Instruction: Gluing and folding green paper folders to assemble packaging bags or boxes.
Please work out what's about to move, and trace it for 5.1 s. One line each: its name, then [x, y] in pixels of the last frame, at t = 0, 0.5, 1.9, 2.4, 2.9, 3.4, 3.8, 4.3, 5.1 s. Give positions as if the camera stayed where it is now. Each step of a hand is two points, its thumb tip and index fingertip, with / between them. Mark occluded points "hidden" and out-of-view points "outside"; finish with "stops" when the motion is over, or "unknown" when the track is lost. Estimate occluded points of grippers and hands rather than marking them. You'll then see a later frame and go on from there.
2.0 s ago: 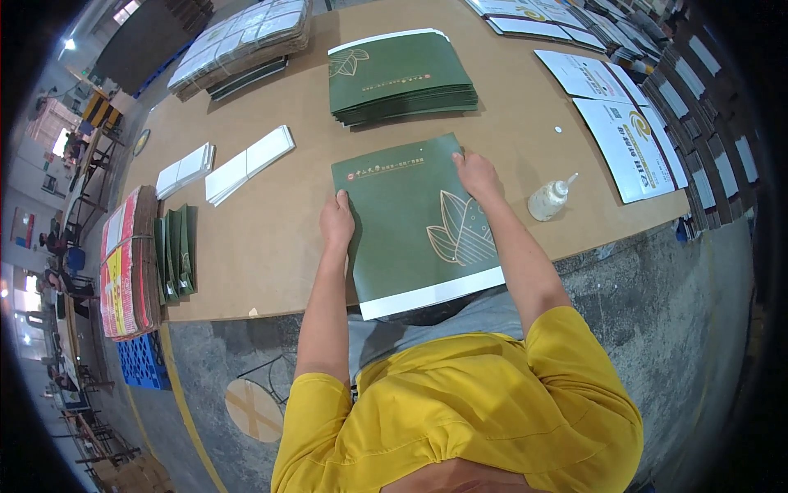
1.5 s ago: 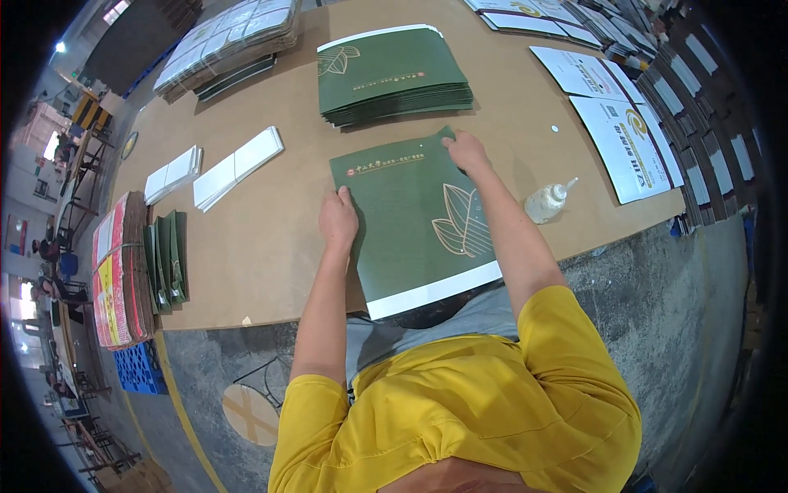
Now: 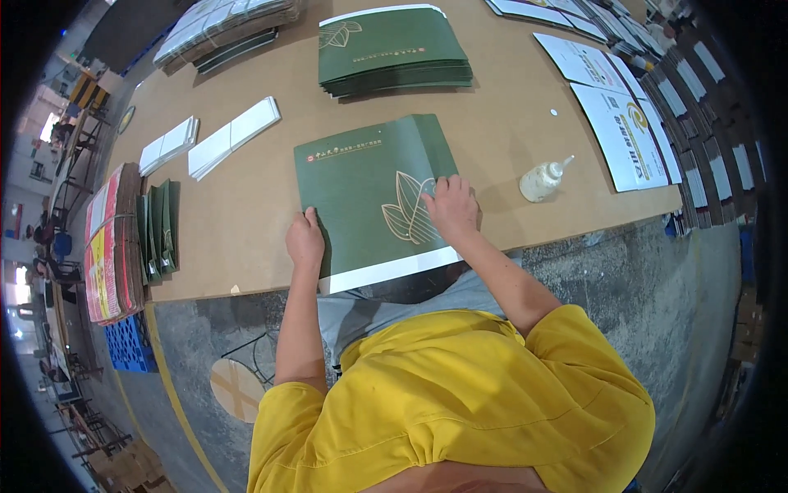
green paper bag with gold leaf print: [378, 203] [395, 198] [396, 200] [396, 204] [405, 207] [397, 198] [392, 192] [397, 199] [400, 200]
left hand: [309, 206]/[305, 222] [333, 204]/[329, 215] [340, 179]/[327, 151] [335, 161]/[325, 146] [366, 158]/[342, 137] [361, 155]/[342, 131] [363, 245]/[353, 220] [332, 270]/[342, 246] [336, 259]/[341, 245]
right hand: [424, 198]/[440, 185] [452, 183]/[458, 176] [431, 124]/[436, 105] [428, 126]/[428, 112] [401, 141]/[425, 109] [433, 226]/[451, 182] [446, 211]/[457, 184] [486, 235]/[469, 219] [485, 229]/[472, 224]

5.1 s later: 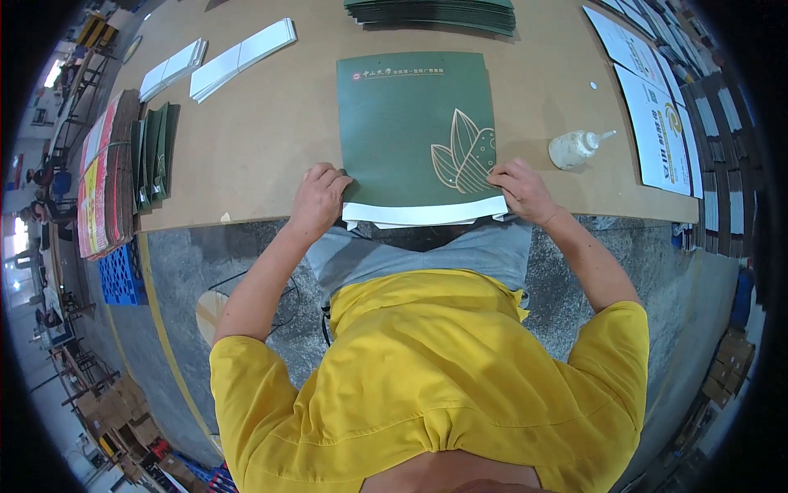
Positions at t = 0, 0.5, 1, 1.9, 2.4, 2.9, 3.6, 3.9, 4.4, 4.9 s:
green paper bag with gold leaf print: [419, 138] [419, 128] [418, 125] [420, 121] [419, 116] [421, 121] [424, 125] [420, 130] [420, 124] [418, 120]
left hand: [339, 192]/[347, 177] [338, 182]/[340, 177] [332, 180]/[335, 169] [337, 175]/[337, 170] [338, 177]/[341, 167] [331, 172]/[340, 177] [351, 169]/[346, 176] [345, 168]/[337, 174] [334, 171]/[330, 178] [470, 183]/[471, 176]
right hand: [505, 186]/[492, 178] [505, 162]/[496, 161] [501, 166]/[494, 166] [507, 169]/[498, 162] [370, 153]/[371, 154] [355, 183]/[355, 176] [381, 195]/[370, 186] [394, 199]/[381, 190] [507, 174]/[499, 168] [492, 164]/[494, 165]

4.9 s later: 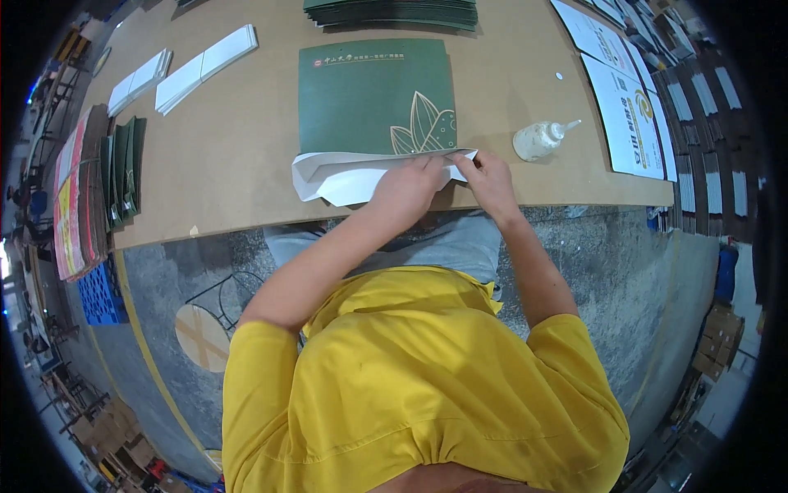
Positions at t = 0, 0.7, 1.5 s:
left hand: [434, 182]/[434, 174] [456, 165]/[452, 163] [459, 162]/[457, 155]
right hand: [457, 161]/[459, 161] [470, 155]/[462, 156] [476, 155]/[481, 149]

